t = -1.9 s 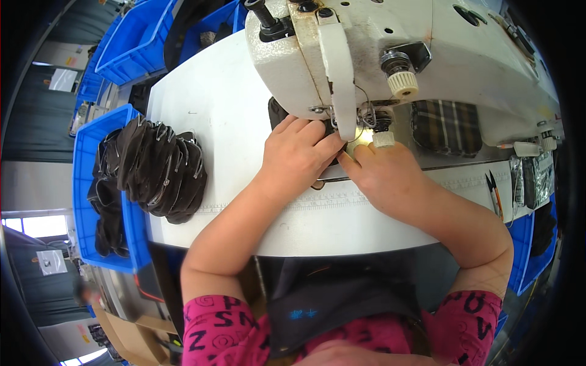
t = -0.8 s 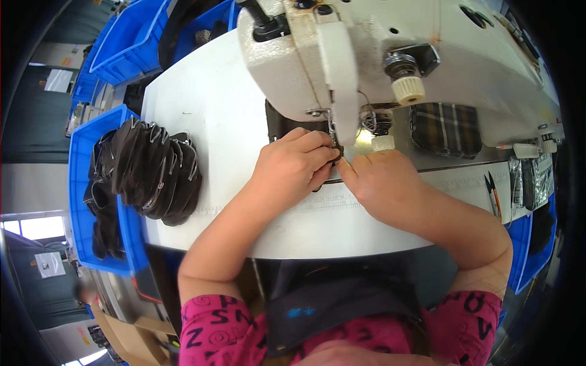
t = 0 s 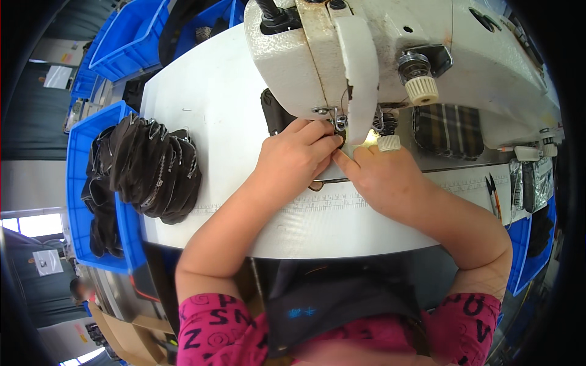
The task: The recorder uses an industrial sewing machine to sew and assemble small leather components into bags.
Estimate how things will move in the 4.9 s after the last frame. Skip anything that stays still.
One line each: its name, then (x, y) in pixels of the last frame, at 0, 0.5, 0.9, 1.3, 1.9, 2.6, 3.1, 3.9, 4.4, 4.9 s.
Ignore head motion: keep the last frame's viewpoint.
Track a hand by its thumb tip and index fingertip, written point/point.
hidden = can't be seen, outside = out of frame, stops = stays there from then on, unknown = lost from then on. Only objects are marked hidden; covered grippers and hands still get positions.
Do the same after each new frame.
left hand: (325, 154)/(338, 139) (319, 155)/(334, 139) (321, 157)/(336, 136) (323, 156)/(330, 136) (326, 149)/(335, 136) (317, 163)/(314, 140) (321, 148)/(329, 133) (325, 145)/(332, 135) (321, 157)/(338, 141) (325, 156)/(339, 142)

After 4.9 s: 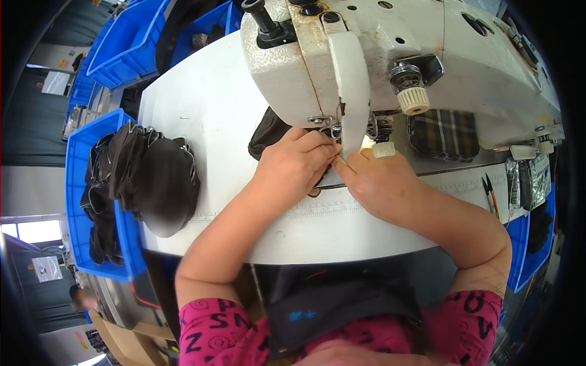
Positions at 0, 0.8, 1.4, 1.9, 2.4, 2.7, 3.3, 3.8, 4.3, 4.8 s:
left hand: (323, 162)/(337, 147) (328, 159)/(337, 144) (323, 165)/(335, 150) (327, 162)/(337, 147) (327, 166)/(336, 151) (329, 165)/(340, 153) (330, 159)/(335, 151) (331, 155)/(335, 146) (323, 140)/(321, 134) (310, 155)/(320, 145)
right hand: (355, 179)/(344, 165) (352, 183)/(347, 174) (346, 187)/(346, 179) (352, 177)/(348, 171) (355, 178)/(353, 172) (359, 182)/(355, 172) (364, 174)/(354, 159) (364, 165)/(351, 149) (361, 161)/(349, 147) (360, 171)/(345, 154)

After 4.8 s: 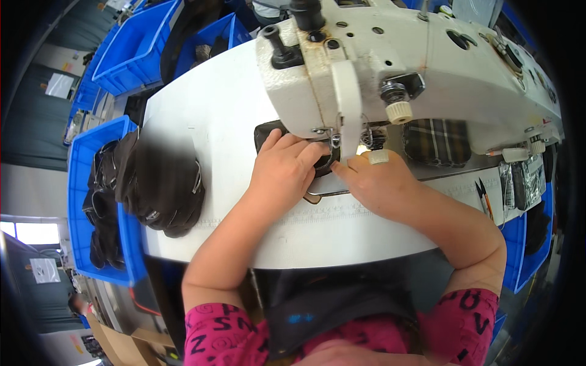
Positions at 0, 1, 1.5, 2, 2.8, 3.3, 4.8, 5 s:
dark zippered pouch with plaid panel: (295, 150) (294, 159) (295, 159) (293, 158) (289, 158) (292, 166) stops
left hand: (310, 165)/(319, 155) (324, 169)/(327, 163) (324, 176)/(335, 165) (327, 172)/(335, 160) (317, 164)/(328, 151) (326, 167)/(335, 150) (325, 158)/(327, 151) (324, 156)/(326, 150)
right hand: (357, 180)/(342, 163) (351, 193)/(349, 188) (353, 194)/(348, 184) (357, 188)/(350, 178) (357, 179)/(352, 172) (360, 175)/(349, 160) (361, 177)/(344, 154) (360, 176)/(343, 154)

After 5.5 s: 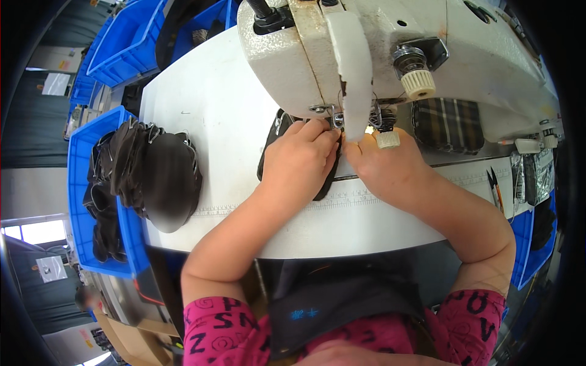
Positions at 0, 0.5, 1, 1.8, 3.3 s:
dark zippered pouch with plaid panel: (299, 155) (309, 156) (308, 152) (310, 151) (288, 150)
left hand: (333, 146)/(336, 133) (332, 146)/(335, 131) (326, 137)/(326, 130) (334, 157)/(337, 143) (308, 150)/(312, 132)
right hand: (364, 157)/(355, 145) (369, 154)/(357, 139) (358, 170)/(353, 162) (355, 165)/(358, 163) (388, 137)/(387, 128)

